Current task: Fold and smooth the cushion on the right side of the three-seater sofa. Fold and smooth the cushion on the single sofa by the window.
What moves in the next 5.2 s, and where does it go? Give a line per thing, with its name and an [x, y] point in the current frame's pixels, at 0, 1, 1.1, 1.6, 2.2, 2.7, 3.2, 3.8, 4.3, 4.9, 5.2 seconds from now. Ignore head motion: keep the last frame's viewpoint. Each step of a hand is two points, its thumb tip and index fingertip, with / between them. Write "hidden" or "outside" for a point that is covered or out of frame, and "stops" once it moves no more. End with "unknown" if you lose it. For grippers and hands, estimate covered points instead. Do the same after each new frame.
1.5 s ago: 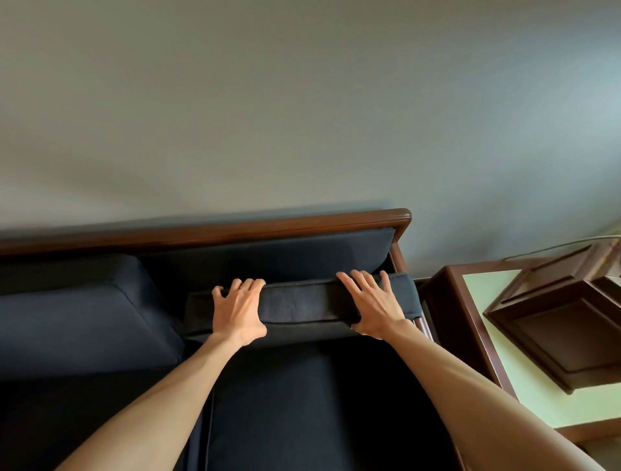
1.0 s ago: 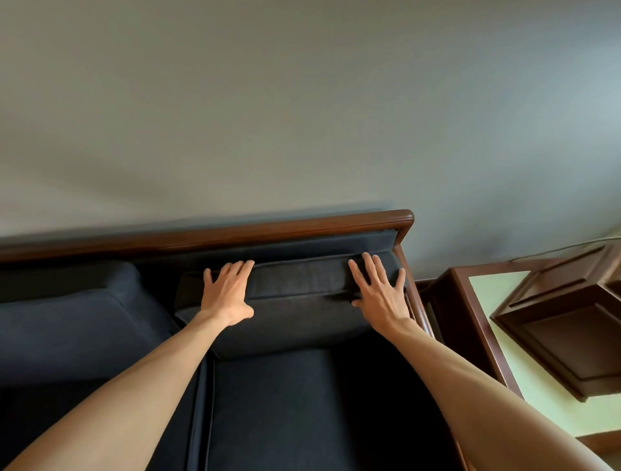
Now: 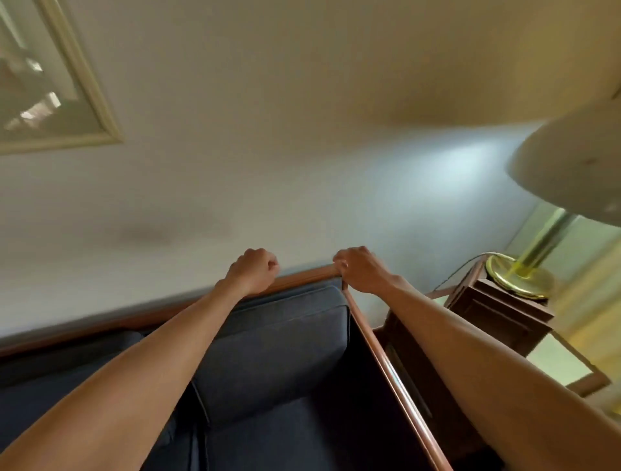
left hand: [272, 268]/[276, 279] outside outside outside outside outside outside outside outside outside outside

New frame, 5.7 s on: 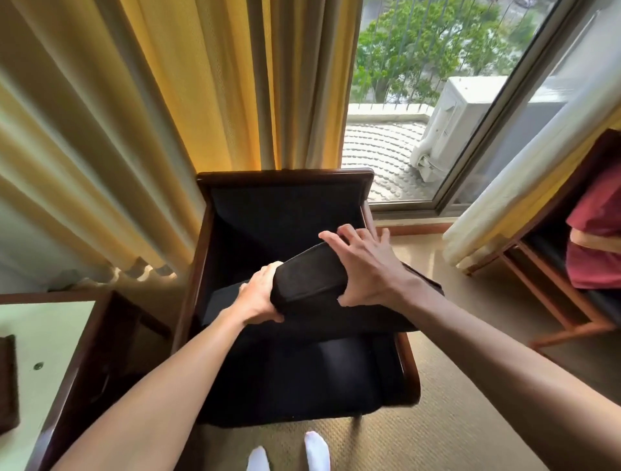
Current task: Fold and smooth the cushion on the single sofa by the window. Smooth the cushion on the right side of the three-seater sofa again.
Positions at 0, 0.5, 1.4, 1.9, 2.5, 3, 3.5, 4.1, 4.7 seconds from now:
black zippered cushion: [325, 303] [331, 302] [286, 327] [288, 285] [291, 232] [286, 221] [287, 217] [286, 216] hidden
left hand: [285, 323]/[286, 269] [276, 318]/[276, 276] [251, 332]/[274, 281] [237, 261]/[248, 244] [250, 226]/[256, 208] [249, 229]/[251, 190] [251, 226]/[247, 193] [245, 193]/[237, 184] outside
right hand: [343, 301]/[328, 238] [312, 299]/[308, 264] [310, 364]/[323, 307] [322, 281]/[322, 253] [324, 235]/[317, 210] [327, 226]/[328, 193] [322, 209]/[323, 180] [302, 191]/[297, 186] outside

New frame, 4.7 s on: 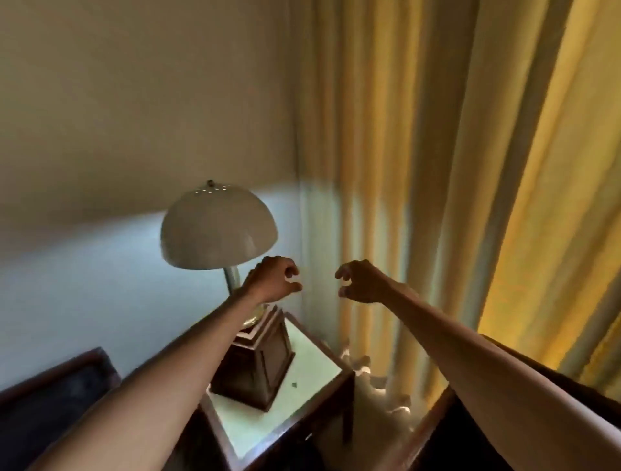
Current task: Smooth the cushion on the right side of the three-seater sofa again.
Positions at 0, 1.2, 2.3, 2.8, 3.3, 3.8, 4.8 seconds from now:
dark gray back cushion: [49, 420] [49, 420] outside outside [32, 462] stops
left hand: [304, 288]/[298, 275] outside outside outside outside outside outside
right hand: [340, 292]/[338, 278] outside [32, 438]/[38, 397] [23, 442]/[29, 397] outside outside outside

